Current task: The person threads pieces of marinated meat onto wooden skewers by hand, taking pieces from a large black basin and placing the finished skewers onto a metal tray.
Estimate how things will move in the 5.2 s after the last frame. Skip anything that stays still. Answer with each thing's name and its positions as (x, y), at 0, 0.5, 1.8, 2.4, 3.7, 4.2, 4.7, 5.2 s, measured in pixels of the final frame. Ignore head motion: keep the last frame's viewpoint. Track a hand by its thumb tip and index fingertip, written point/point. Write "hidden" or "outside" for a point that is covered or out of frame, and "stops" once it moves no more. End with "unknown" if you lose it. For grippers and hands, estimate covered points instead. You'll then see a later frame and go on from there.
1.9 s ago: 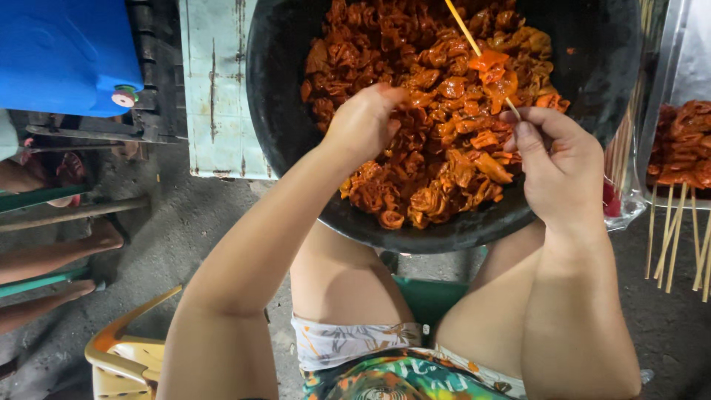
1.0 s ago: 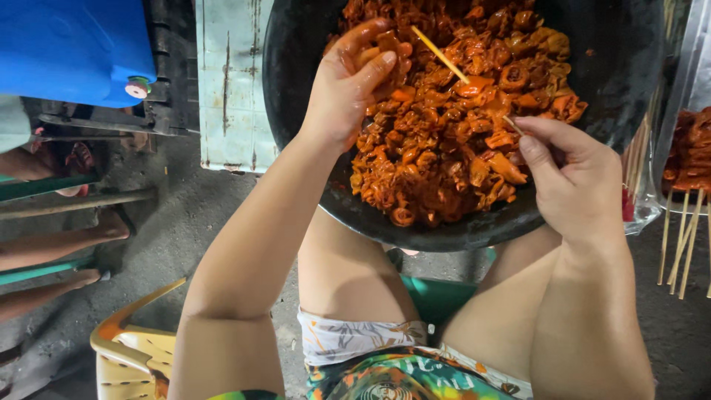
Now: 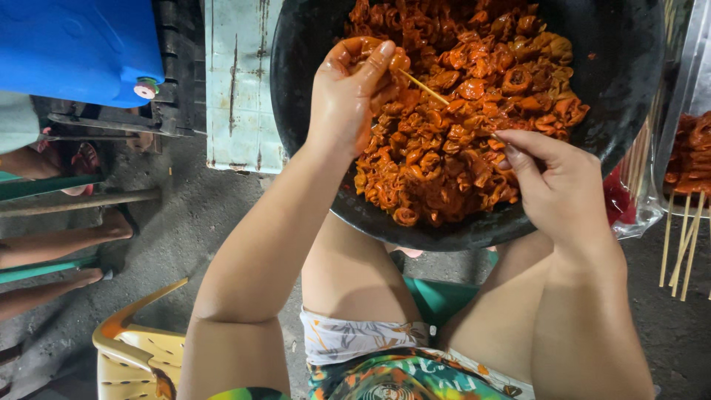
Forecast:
wooden skewer with meat: (450, 106) (445, 104) (452, 97) (438, 113) (473, 69) (465, 83) (440, 107) (441, 113)
marinated meat piece: (392, 62) (391, 58) (421, 68) (399, 82) (459, 54) (454, 72) (432, 101) (432, 107)
marinated meat piece: hidden hidden hidden hidden (394, 91) (379, 88) (377, 83) (382, 79)
left hand: (386, 48)/(384, 46) (383, 55)/(391, 41) (382, 83)/(381, 61) (374, 64)/(391, 39) (393, 99)/(407, 78) (395, 94)/(398, 84) (375, 81)/(379, 67) (376, 79)/(373, 69)
right hand: (510, 151)/(504, 132) (502, 150)/(497, 135) (505, 149)/(497, 134) (498, 155)/(491, 140) (516, 136)/(509, 127) (521, 140)/(514, 131) (504, 153)/(501, 145) (503, 156)/(501, 145)

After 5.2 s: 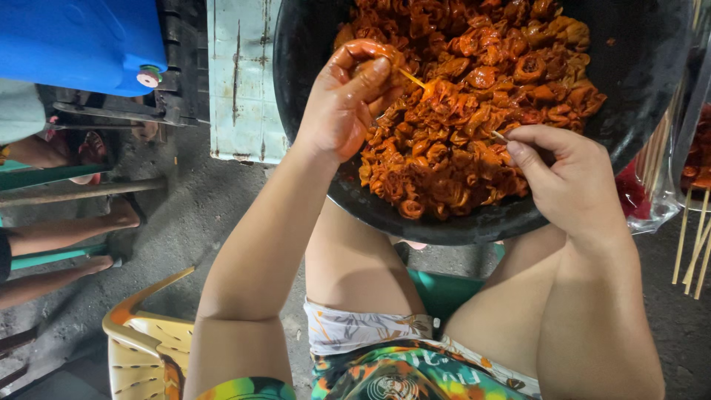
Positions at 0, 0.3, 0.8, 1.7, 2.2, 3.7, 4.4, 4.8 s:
wooden skewer with meat: (448, 101) (446, 99) (445, 102) (450, 84) (448, 75) (451, 78) (468, 69) (465, 71)
marinated meat piece: (387, 64) (396, 66) (414, 77) (429, 59) (427, 39) (428, 47) (447, 37) (444, 37)
left hand: (380, 65)/(377, 53) (389, 70)/(387, 56) (410, 79)/(413, 65) (445, 79)/(451, 64) (478, 109)/(463, 70) (381, 68)/(380, 36) (364, 99)/(369, 101) (379, 111)/(387, 104)
right hand: (512, 147)/(510, 135) (511, 145)/(511, 134) (506, 143)/(506, 133) (505, 142)/(502, 130) (496, 137)/(489, 134) (495, 138)/(485, 136) (512, 140)/(508, 128) (512, 141)/(509, 127)

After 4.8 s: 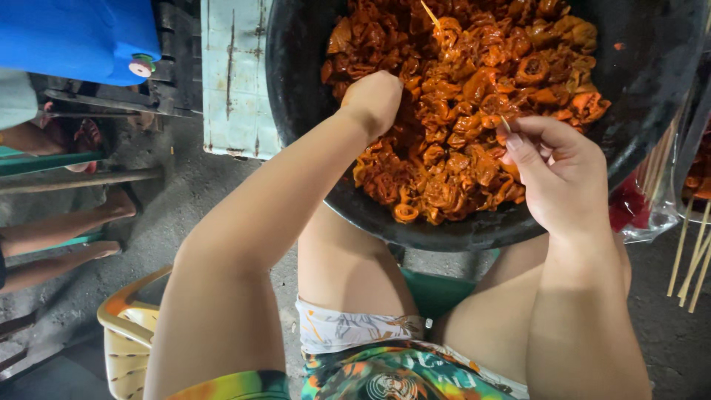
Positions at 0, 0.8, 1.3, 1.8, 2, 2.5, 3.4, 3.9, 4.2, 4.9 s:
wooden skewer with meat: (468, 69) (468, 70) (469, 76) (455, 95) (452, 102) (448, 106) (445, 100) (446, 99) (457, 75) (476, 129)
marinated meat piece: (448, 33) (447, 39) (447, 44) (431, 71) (428, 79) (422, 85) hidden hidden hidden hidden
marinated meat piece: hidden hidden (375, 77) (382, 79) (381, 73) (379, 66) (411, 66) (411, 68) (427, 33) (454, 72)
left hand: (380, 106)/(388, 99) (389, 107)/(376, 109) (380, 91)/(380, 81) (385, 80)/(395, 69) (376, 69)/(390, 59) (366, 61)/(370, 48) (404, 70)/(412, 51) (423, 80)/(428, 61) (402, 125)/(390, 81) (403, 173)/(393, 165)
right hand: (512, 141)/(509, 127) (512, 142)/(510, 128) (519, 144)/(514, 132) (511, 149)/(509, 139) (508, 150)/(508, 138) (505, 152)/(502, 142) (500, 152)/(499, 147) (499, 151)/(497, 142) (506, 136)/(500, 130) (519, 189)/(520, 179)

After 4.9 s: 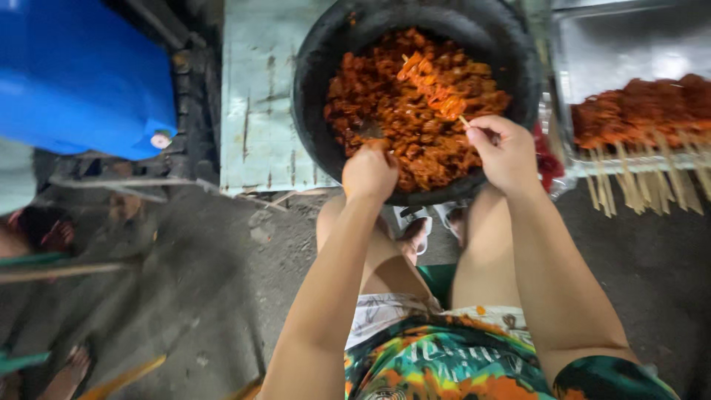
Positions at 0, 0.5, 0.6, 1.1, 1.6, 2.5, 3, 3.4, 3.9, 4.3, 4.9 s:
wooden skewer with meat: (435, 91) (648, 92) outside outside outside hidden hidden hidden hidden hidden hidden
wooden skewer: hidden hidden hidden hidden hidden hidden hidden (521, 168) (433, 84) (414, 122) (405, 141)
marinated meat piece: (414, 69) (637, 63) outside hidden hidden hidden hidden hidden hidden hidden hidden
left hand: (390, 154)/(381, 154) (386, 158)/(377, 155) (385, 156)/(375, 151) (386, 155)/(376, 145) (394, 157)/(386, 153) (393, 156)/(389, 144) (391, 157)/(386, 155) (387, 152)/(382, 143) (385, 148)/(384, 145) (357, 133)/(365, 128) (351, 140)/(350, 131)
right hand: (469, 132)/(467, 128) (655, 162)/(658, 154) outside outside (681, 90)/(682, 91) (557, 40)/(559, 40) unknown

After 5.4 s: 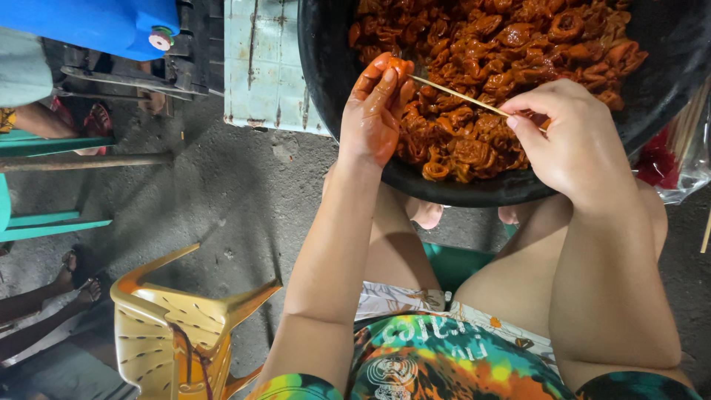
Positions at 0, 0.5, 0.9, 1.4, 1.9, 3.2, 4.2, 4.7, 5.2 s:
wooden skewer: (472, 100) (471, 105) (461, 106) (449, 88) (508, 43) (481, 58) (466, 62) (463, 65) (459, 68)
marinated meat piece: (397, 68) (404, 71) (402, 68) (412, 60) (496, 29) (481, 61) (465, 62) (465, 66) (458, 66)
marinated meat piece: hidden hidden hidden hidden hidden (387, 8) (414, 21) (408, 16) (439, 42)
left hand: (387, 75)/(385, 61) (392, 75)/(394, 60) (395, 72)/(396, 62) (402, 64)/(403, 50) (423, 80)/(428, 59) (378, 16)/(384, 2) (389, 34)/(397, 23) (381, 16)/outside (427, 50)/(441, 30)
right hand: (511, 120)/(507, 107) (504, 121)/(500, 108) (491, 127)/(488, 113) (492, 111)/(484, 102) (542, 79)/(534, 63) (537, 96)/(528, 77) (512, 101)/(506, 82) (514, 104)/(504, 85) (510, 106)/(500, 89)

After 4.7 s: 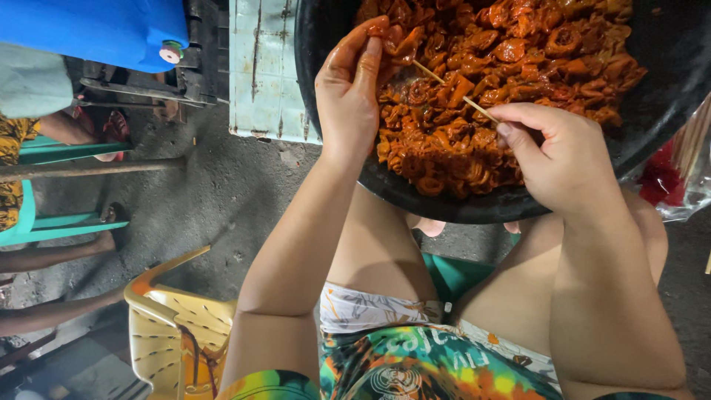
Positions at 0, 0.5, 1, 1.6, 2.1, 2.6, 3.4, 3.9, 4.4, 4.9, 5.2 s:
wooden skewer: (453, 90) (451, 92) (435, 117) (466, 156) (458, 170) (462, 140) (450, 135) (529, 125) (540, 131) (512, 167) (498, 184)
marinated meat piece: (455, 91) (449, 90) (431, 115) hidden hidden hidden hidden hidden (559, 143) (528, 184) (514, 199)
marinated meat piece: (400, 44) (429, 69) (413, 102) (443, 126) (444, 108) (454, 115) (439, 123) (487, 126) (543, 129) (514, 171) (498, 185)
marinated meat piece: hidden hidden hidden hidden hidden hidden hidden (450, 66) (450, 98) (447, 117) (447, 130)
left hand: (374, 45)/(382, 23) (418, 76)/(431, 57) (416, 104)/(413, 82) (446, 124)/(453, 109) (441, 112)/(445, 101) (463, 122)/(463, 103) (454, 132)/(455, 112) (443, 81)/(458, 61) (447, 98)/(456, 89) (440, 118)/(445, 106) (445, 124)/(452, 113)
right hand: (503, 128)/(493, 110) (501, 129)/(491, 112) (479, 151)/(473, 130) (493, 356)/(474, 304) (505, 274)/(496, 262) (487, 209)/(501, 168) (484, 168)/(485, 167) (573, 173)/(565, 159) (587, 182)/(581, 163) (557, 225)/(552, 204) (545, 235)/(541, 215)

